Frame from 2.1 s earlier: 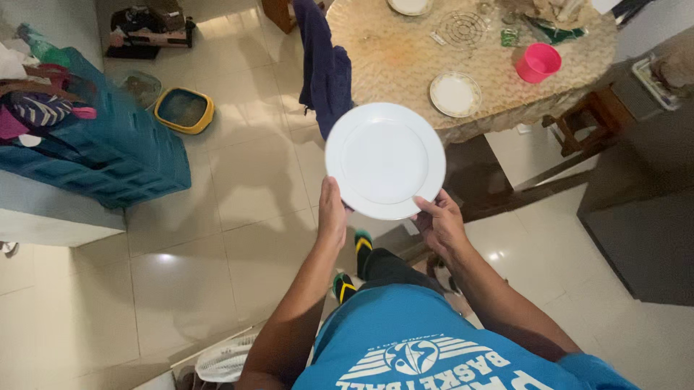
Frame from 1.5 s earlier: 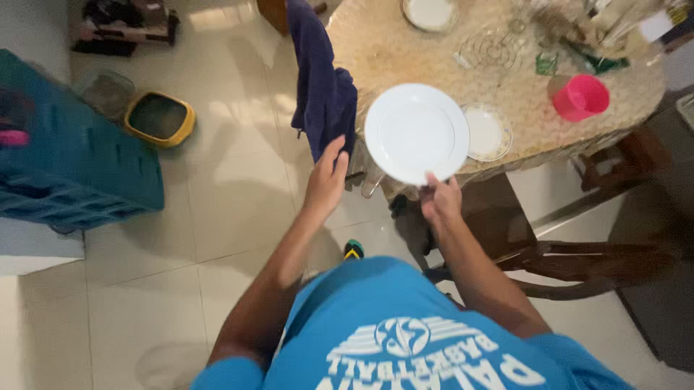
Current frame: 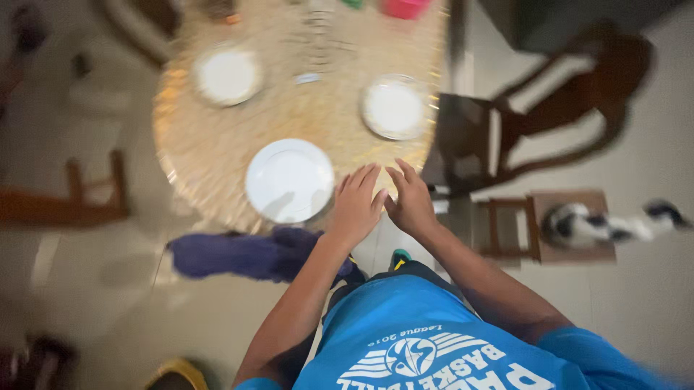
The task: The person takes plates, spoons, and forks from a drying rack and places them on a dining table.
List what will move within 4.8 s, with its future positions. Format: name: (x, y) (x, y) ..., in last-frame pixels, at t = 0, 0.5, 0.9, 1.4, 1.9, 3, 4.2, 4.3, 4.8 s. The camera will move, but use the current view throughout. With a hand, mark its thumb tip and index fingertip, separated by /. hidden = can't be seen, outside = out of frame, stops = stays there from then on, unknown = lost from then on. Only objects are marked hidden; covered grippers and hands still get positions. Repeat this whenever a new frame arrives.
left hand: (385, 192)/(377, 167) (562, 241)/(573, 208) outside outside outside outside outside outside outside
right hand: (384, 195)/(389, 168) (540, 246)/(574, 226) (687, 338)/outside outside outside outside outside outside outside

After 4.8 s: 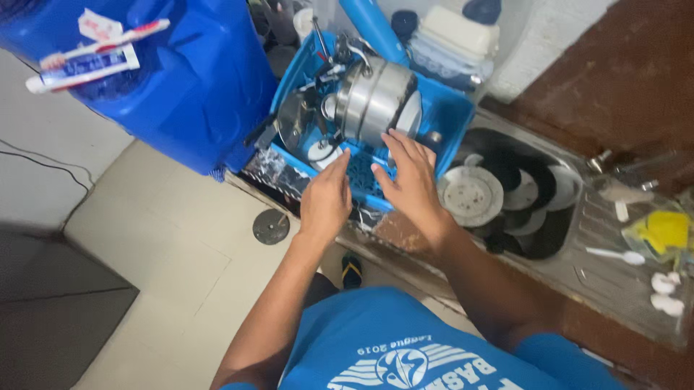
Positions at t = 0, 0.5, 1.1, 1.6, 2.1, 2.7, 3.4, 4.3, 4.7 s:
metal spoon: hidden hidden hidden hidden (293, 89) (211, 277) outside outside outside
left hand: (344, 180)/(346, 150) (349, 137)/(353, 113) (323, 83)/(324, 75) (325, 58)/(327, 56) (272, 78)/(269, 81) (208, 267)/(170, 266) outside outside outside
right hand: (375, 168)/(385, 135) (388, 132)/(401, 102) (369, 109)/(374, 84) (349, 100)/(353, 76) (312, 124)/(308, 115) (251, 264)/(255, 273) outside outside outside

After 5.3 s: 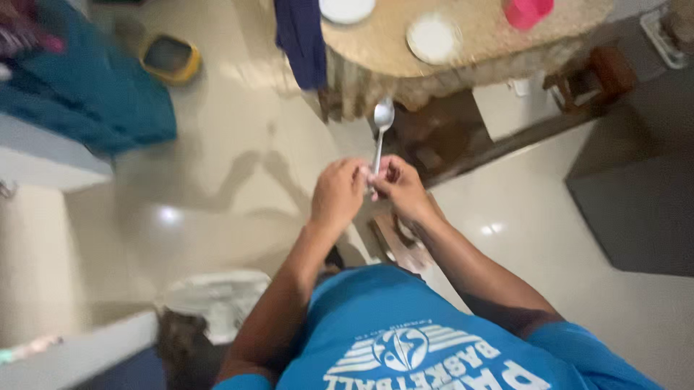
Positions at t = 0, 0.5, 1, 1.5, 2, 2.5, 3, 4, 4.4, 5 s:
metal spoon: (381, 139) (333, 65) (369, 15) outside outside outside outside outside hidden hidden
left hand: (362, 170)/(363, 165) (327, 94)/(332, 98) (360, 40)/(364, 44) (377, 2)/(379, 7) outside outside outside (402, 84)/(421, 85) (356, 162)/(378, 171) (365, 274)/(384, 291)
right hand: (369, 176)/(370, 168) (344, 116)/(341, 116) (402, 49)/(398, 50) (376, 10)/(373, 14) outside outside outside (390, 95)/(406, 97) (347, 170)/(357, 182) (355, 277)/(362, 295)

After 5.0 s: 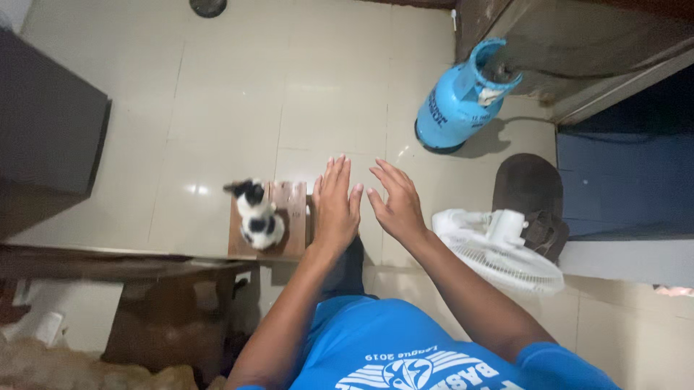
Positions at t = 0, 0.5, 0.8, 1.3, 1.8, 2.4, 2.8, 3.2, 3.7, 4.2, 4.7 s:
left hand: (358, 188)/(347, 161) (360, 24)/outside outside outside outside outside outside outside outside outside outside
right hand: (370, 191)/(372, 170) (369, 38)/(368, 9) outside outside outside outside outside outside outside outside outside

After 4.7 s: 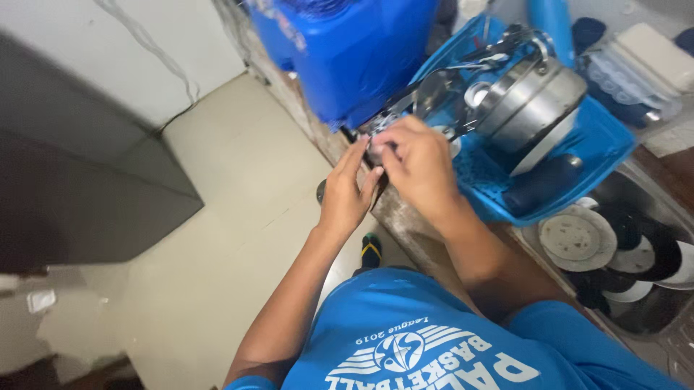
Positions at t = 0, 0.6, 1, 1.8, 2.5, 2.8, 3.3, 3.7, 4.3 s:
metal spoon: (376, 149) (205, 340) outside outside outside outside outside outside outside
left hand: (379, 170)/(366, 140) (211, 340)/(216, 331) outside outside outside outside outside outside outside
right hand: (384, 145)/(378, 140) (227, 319)/(218, 309) outside outside outside outside outside outside outside

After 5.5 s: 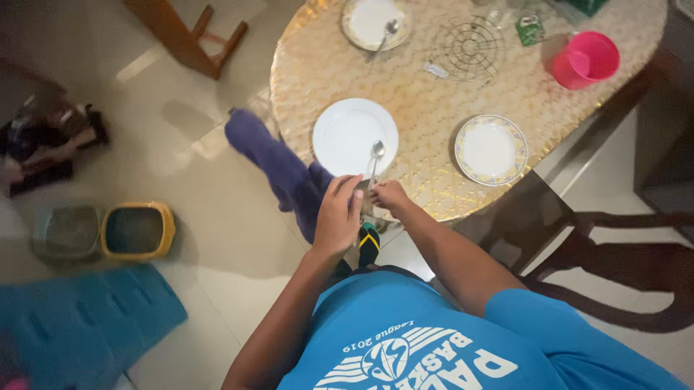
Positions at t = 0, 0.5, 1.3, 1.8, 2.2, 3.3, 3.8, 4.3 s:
left hand: (359, 192)/(360, 178) (399, 194)/(408, 177) outside outside outside outside outside outside
right hand: (370, 186)/(370, 190) (399, 203)/(405, 198) outside outside outside outside outside outside

